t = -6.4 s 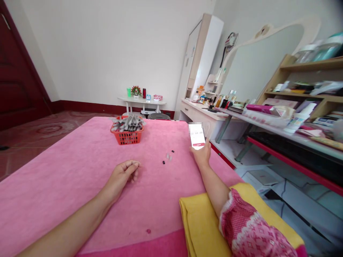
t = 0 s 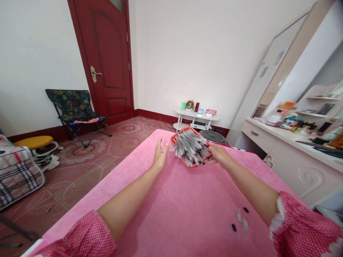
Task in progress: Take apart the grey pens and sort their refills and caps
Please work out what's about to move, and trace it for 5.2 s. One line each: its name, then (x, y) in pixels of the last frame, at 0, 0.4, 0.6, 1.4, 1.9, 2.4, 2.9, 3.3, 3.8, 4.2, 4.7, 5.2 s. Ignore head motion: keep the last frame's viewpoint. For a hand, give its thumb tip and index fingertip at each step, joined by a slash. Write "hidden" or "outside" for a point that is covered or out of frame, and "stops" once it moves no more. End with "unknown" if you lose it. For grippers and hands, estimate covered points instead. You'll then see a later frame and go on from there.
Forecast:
red plastic basket: (192, 146) (186, 152) (187, 151) (179, 150) (183, 145) (187, 143) (191, 141) (193, 142) (197, 137) (196, 133) (193, 129) (200, 141)
bunch of grey pens: (190, 148) (183, 162) (182, 165) (169, 176) (171, 176) (171, 176) (172, 173) stops
left hand: (167, 144)/(162, 138) (167, 147)/(164, 144) (169, 150)/(165, 147) (148, 146)/(159, 148) (151, 150)/(156, 149) (152, 150)/(157, 150) (153, 151)/(157, 151) (153, 151)/(157, 151) (153, 151)/(157, 151) (153, 151)/(157, 150) (153, 151)/(157, 151) (186, 176)/(187, 156)
right hand: (206, 150)/(202, 147) (202, 156)/(198, 148) (200, 160)/(200, 147) (195, 170)/(191, 155) (198, 161)/(196, 148) (201, 160)/(200, 146) (205, 151)/(205, 138) (209, 144)/(209, 135) (211, 153)/(216, 140) (209, 151)/(217, 138) (206, 149)/(216, 136) (214, 161)/(216, 148)

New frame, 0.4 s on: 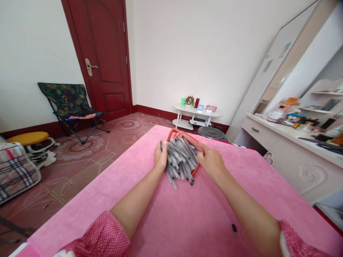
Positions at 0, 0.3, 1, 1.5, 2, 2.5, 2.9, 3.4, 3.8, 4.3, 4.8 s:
red plastic basket: (185, 148) (186, 148) (177, 146) (182, 141) (186, 140) (191, 137) (193, 139) (197, 133) (195, 128) (192, 124) (200, 137)
bunch of grey pens: (181, 159) (180, 162) (167, 174) (169, 174) (169, 174) (170, 171) stops
left hand: (165, 143)/(162, 140) (167, 147)/(163, 143) (144, 143)/(156, 144) (148, 146)/(154, 145) (148, 147)/(154, 146) (150, 147)/(154, 147) (150, 148)/(155, 147) (149, 147)/(155, 147) (150, 147)/(154, 147) (150, 147)/(155, 147) (184, 175)/(186, 153)
right hand: (202, 154)/(198, 144) (200, 157)/(200, 144) (194, 167)/(190, 153) (197, 159)/(196, 144) (200, 157)/(200, 143) (205, 148)/(206, 134) (209, 141)/(209, 131) (211, 150)/(217, 136) (209, 148)/(218, 134) (206, 146)/(218, 132) (215, 159)/(218, 145)

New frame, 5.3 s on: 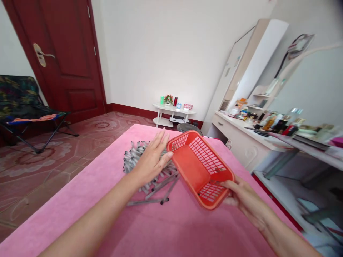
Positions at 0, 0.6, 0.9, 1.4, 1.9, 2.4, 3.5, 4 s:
red plastic basket: (200, 168) (240, 171) (246, 179) (249, 185) stops
bunch of grey pens: (145, 163) (145, 163) (145, 163) (145, 163) (145, 163) (145, 163) (145, 163) (154, 162)
folded yellow cloth: hidden outside outside outside outside outside (217, 256) (217, 256)
left hand: (170, 153)/(170, 134) (152, 185)/(158, 169) (167, 214)/(177, 196) (176, 243)/(187, 227) outside outside (129, 196)/(139, 169) unknown
right hand: (221, 182)/(217, 173) (255, 184)/(254, 184) (264, 194)/(261, 194) outside/(292, 250) outside outside (171, 202)/(169, 175) (166, 173)/(165, 158)

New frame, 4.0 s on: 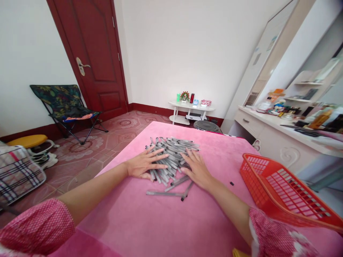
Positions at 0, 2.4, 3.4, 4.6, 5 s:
grey pen with translucent barrel: hidden (205, 184) (190, 175) (191, 181) (191, 181)
grey pen with black end: hidden (204, 192) (208, 202) stops
right hand: (184, 169)/(183, 154) (202, 182)/(201, 179) (196, 172)/(196, 182) (196, 177)/(198, 187) (196, 178)/(199, 188)

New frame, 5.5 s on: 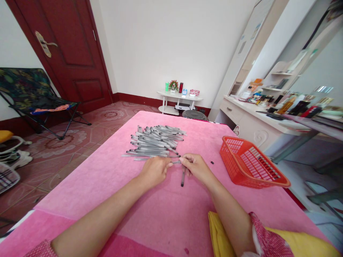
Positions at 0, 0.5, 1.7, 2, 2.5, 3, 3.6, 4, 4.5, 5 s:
grey pen with translucent barrel: (176, 162) (173, 155) (167, 157) (158, 152) (158, 153) (169, 163) (165, 156) stops
left hand: (171, 164)/(169, 169) (168, 156)/(170, 155) (163, 152)/(163, 153) (156, 147)/(156, 148) (158, 151)/(160, 152) (171, 165)/(173, 169) (168, 160)/(171, 152) (164, 157)/(167, 154) stops
right hand: (179, 159)/(182, 166) (191, 150)/(193, 160) (176, 163)/(175, 166) (188, 154)/(189, 158) (165, 177)/(166, 181) (184, 152)/(181, 153) (180, 156)/(181, 158) (178, 155)/(178, 165) (175, 161)/(175, 164) (176, 158)/(175, 165)

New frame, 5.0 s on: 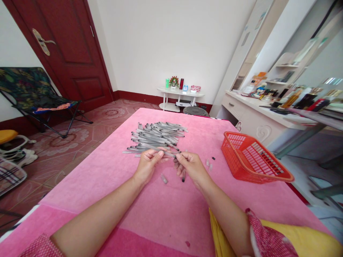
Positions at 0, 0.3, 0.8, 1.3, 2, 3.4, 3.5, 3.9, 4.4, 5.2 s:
grey pen with translucent barrel: (163, 151) (163, 152) (162, 151) (156, 149) (152, 150) (145, 135) (118, 127) (108, 129) (128, 131) (138, 132)
grey pen with black end: (184, 172) (184, 172) (184, 172) (184, 172) (184, 172) (185, 167) (185, 166) (189, 139) (192, 139) (197, 140)
thin black pen refill: hidden hidden hidden hidden (158, 168) (162, 156) (158, 164) stops
small translucent pen cap: (165, 179) (165, 179) (165, 179) (163, 177) hidden hidden hidden (194, 168) stops
left hand: (163, 153)/(166, 151) (164, 153)/(166, 151) (162, 152)/(164, 150) (157, 147)/(159, 147) (154, 150)/(157, 150) (146, 134)/(148, 135) (126, 128)/(128, 129) (112, 128)/(113, 129) (135, 130)/(137, 131) (143, 131)/(144, 131)
right hand: (176, 154)/(176, 161) (176, 154)/(175, 161) (174, 158)/(179, 159) (165, 180)/(162, 178) (185, 163)/(189, 158) (184, 166)/(185, 159) (185, 165)/(185, 159) (193, 143)/(192, 138) (182, 146)/(184, 136) (179, 147)/(180, 135)

